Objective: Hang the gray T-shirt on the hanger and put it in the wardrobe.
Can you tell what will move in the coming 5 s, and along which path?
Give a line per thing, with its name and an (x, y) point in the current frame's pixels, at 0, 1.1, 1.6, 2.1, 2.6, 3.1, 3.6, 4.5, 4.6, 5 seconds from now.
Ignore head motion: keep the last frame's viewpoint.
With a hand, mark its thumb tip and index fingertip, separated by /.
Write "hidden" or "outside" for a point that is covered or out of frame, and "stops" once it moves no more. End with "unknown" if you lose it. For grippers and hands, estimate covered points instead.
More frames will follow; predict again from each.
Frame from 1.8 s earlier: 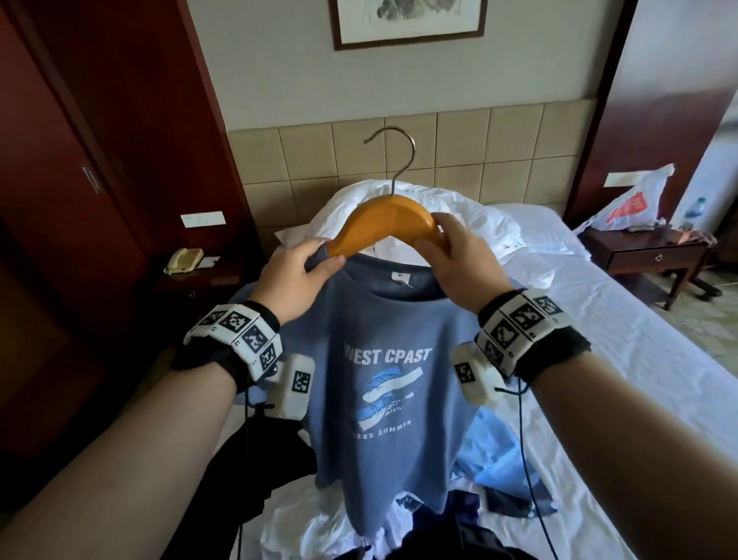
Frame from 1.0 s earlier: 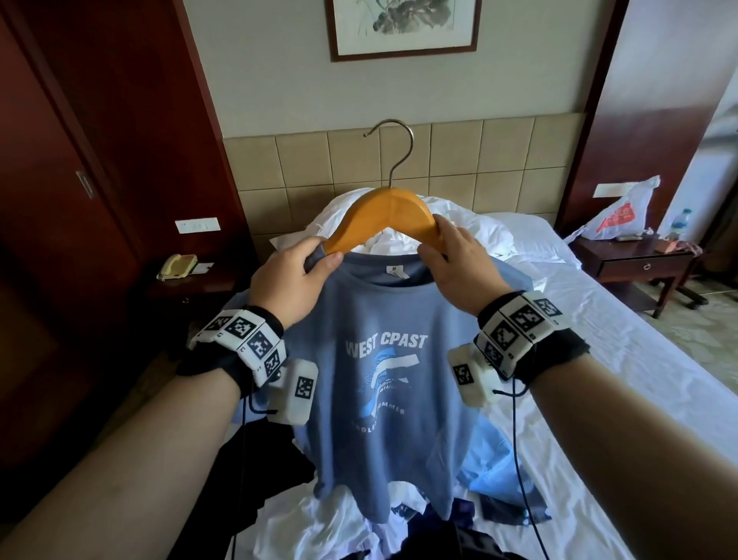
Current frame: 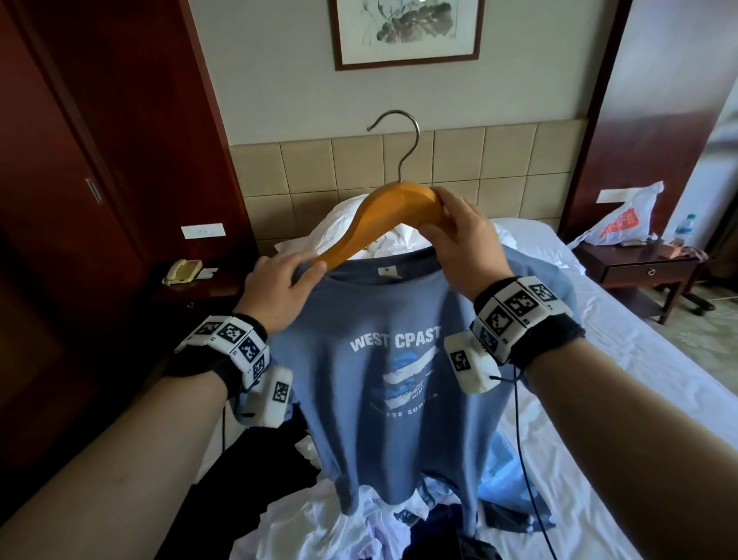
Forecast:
gray-blue printed T-shirt: (401, 372) (398, 370) (402, 379) (357, 388) (323, 398) (354, 421) (429, 430) outside outside outside
wooden hanger: (399, 204) (412, 200) (397, 205) (355, 218) (334, 244) (371, 250) (412, 243) outside outside outside
left hand: (322, 260)/(323, 259) (343, 249)/(332, 221) (342, 262)/(334, 227) (323, 259)/(307, 217) (300, 280)/(286, 238) (332, 290)/(319, 245) (381, 290)/(359, 243) outside outside unknown
right hand: (422, 227)/(427, 193) (436, 229)/(452, 171) (423, 234)/(433, 176) (379, 247)/(395, 192) (370, 285)/(377, 230) (410, 294)/(421, 244) (457, 284)/(463, 230) outside outside outside

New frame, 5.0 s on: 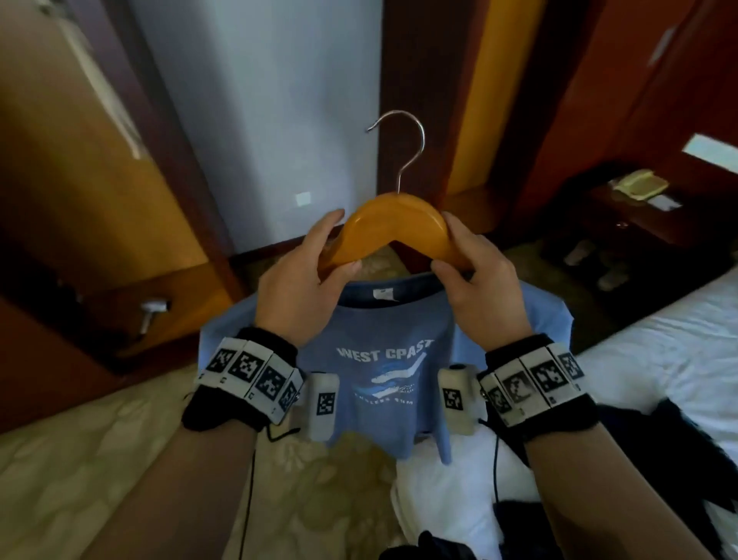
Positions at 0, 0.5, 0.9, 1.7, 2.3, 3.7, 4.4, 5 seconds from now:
gray-blue printed T-shirt: (386, 367) (283, 298) (177, 293) (16, 220) outside outside outside outside
wooden hanger: (395, 218) (243, 173) (91, 171) outside outside outside outside outside
left hand: (355, 261)/(336, 209) (221, 212)/(190, 172) (71, 216)/(33, 181) outside outside outside outside outside
right hand: (437, 264)/(445, 216) (287, 195)/(284, 157) (138, 187)/(128, 153) outside outside outside outside outside

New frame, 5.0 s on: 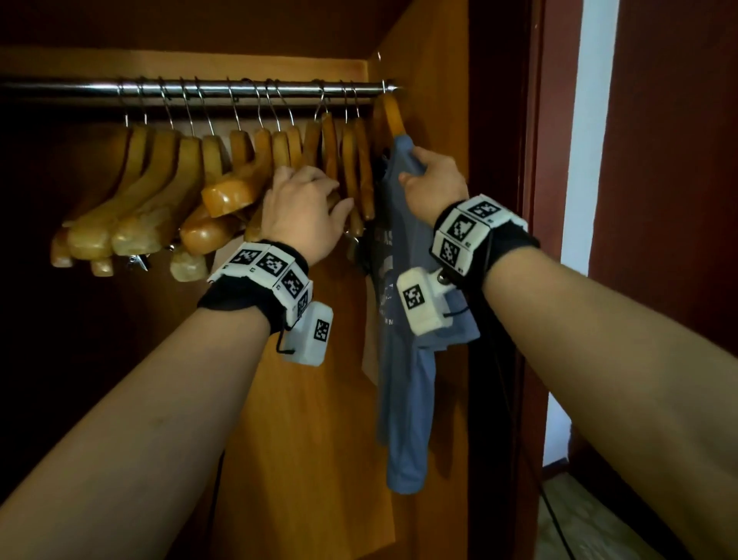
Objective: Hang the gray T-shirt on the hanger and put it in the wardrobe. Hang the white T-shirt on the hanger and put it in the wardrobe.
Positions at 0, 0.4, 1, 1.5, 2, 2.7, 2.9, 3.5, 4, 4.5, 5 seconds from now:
gray-blue printed T-shirt: (409, 335) (393, 318) (387, 317) (391, 319) (391, 319) (391, 319) (391, 319) (391, 319) hidden hidden hidden
wooden hanger: (390, 119) (382, 120) (380, 139) (377, 136) (377, 136) (377, 136) (377, 136) hidden hidden hidden hidden
wooden hanger with crossbar: (364, 164) (364, 164) (364, 164) (364, 164) (358, 132) (364, 146) (368, 184) (697, 485) hidden hidden hidden
left hand: (348, 194)/(334, 181) (330, 185)/(320, 167) (328, 203)/(317, 180) (324, 201)/(319, 183) (318, 220)/(315, 205) (329, 230)/(323, 200) (361, 269)/(343, 222) outside/(666, 457) unknown
right hand: (404, 168)/(416, 142) (395, 153)/(400, 136) (387, 170)/(401, 141) (366, 189)/(394, 169) (354, 151)/(368, 138) (391, 235)/(406, 198) (415, 313)/(429, 264) outside unknown

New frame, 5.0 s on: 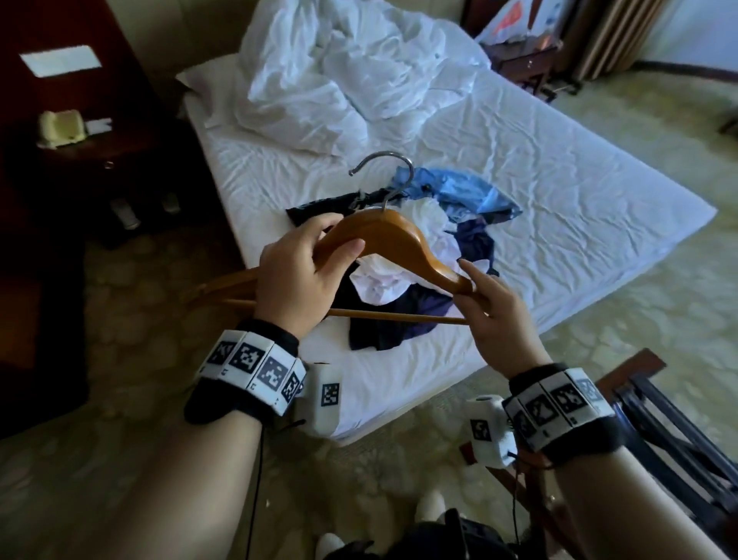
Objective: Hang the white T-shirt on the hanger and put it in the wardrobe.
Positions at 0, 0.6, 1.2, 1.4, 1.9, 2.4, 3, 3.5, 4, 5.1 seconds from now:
wooden hanger with crossbar: (381, 240) (502, 162) (515, 116) (519, 114) (512, 108) (493, 121) (452, 171) (440, 192) (441, 185) (516, 4)
white T-shirt: (421, 222) (421, 222) (421, 222) (421, 222) (421, 222) (421, 222) (421, 222) (400, 223) (406, 211) (494, 78)
left hand: (358, 239)/(345, 225) (506, 150)/(480, 146) (494, 111)/(478, 108) (505, 110)/(489, 101) (505, 109)/(478, 102) (452, 143)/(435, 133) (434, 211)/(417, 208) (422, 222)/(408, 216) (422, 205)/(421, 207) (451, 53)/(456, 57)
right hand: (458, 296)/(456, 262) (527, 180)/(518, 162) (532, 122)/(535, 105) (532, 107)/(534, 86) (523, 103)/(518, 90) (493, 125)/(493, 117) (451, 175)/(448, 174) (442, 199)/(438, 196) (442, 188)/(438, 189) (507, 13)/(508, 13)

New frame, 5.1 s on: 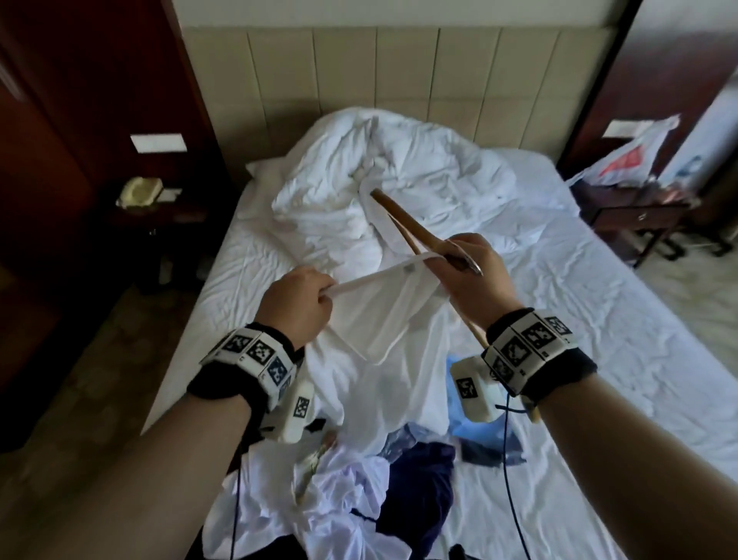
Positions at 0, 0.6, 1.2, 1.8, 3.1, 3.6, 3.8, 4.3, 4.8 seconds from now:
wooden hanger with crossbar: (444, 252) (499, 245) (528, 256) (551, 222) (502, 160) (496, 220) (489, 231) (462, 236) (435, 226)
white T-shirt: (381, 352) (411, 315) (427, 364) (424, 347) (376, 316) (403, 326) (407, 332) (394, 337) (403, 364)
left hand: (321, 296)/(332, 301) (357, 120)/(332, 176) (358, 191)/(366, 206) (393, 201)/(416, 214) (279, 142)/(310, 111) (280, 181)/(304, 149) (265, 193)/(275, 155) (251, 209)/(265, 173) (317, 197)/(343, 170)
right hand: (427, 260)/(425, 263) (474, 251)/(473, 247) (513, 255)/(501, 253) (545, 219)/(542, 211) (529, 121)/(496, 137) (508, 197)/(495, 204) (497, 206)/(487, 212) (467, 217)/(460, 225) (422, 220)/(421, 220)

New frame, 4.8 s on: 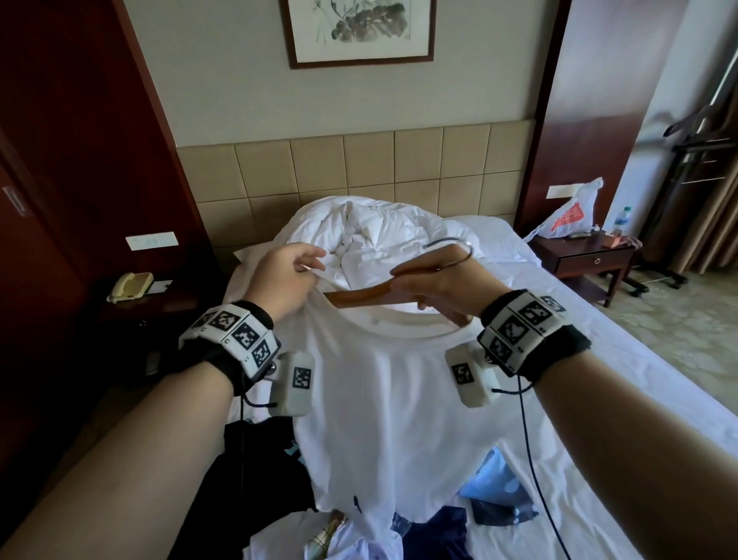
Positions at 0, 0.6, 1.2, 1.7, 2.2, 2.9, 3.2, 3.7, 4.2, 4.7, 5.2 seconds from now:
wooden hanger with crossbar: (404, 291) (402, 277) (434, 260) (474, 254) (506, 265) (587, 272) (639, 276) (610, 313) (545, 308) (426, 334) (267, 224)
white T-shirt: (392, 404) (400, 426) (409, 411) (455, 417) (479, 435) (583, 472) (624, 485) (641, 543) outside outside (293, 512)
left hand: (310, 278)/(328, 256) (358, 296)/(350, 294) (368, 285)/(367, 284) (362, 293)/(355, 323) (367, 316)/(352, 330) (530, 313)/(505, 302) (576, 316)/(550, 300) (577, 351)/(548, 317) (508, 349)/(484, 310) (384, 378)/(371, 342) (200, 289)/(175, 249)
right hand: (393, 288)/(392, 287) (392, 260)/(398, 248) (453, 288)/(465, 273) (494, 284)/(500, 249) (528, 299)/(529, 282) (611, 309)/(613, 268) (631, 314)/(683, 248) (619, 338)/(650, 266) (579, 369)/(593, 306) (481, 391)/(475, 345) (333, 284)/(340, 229)

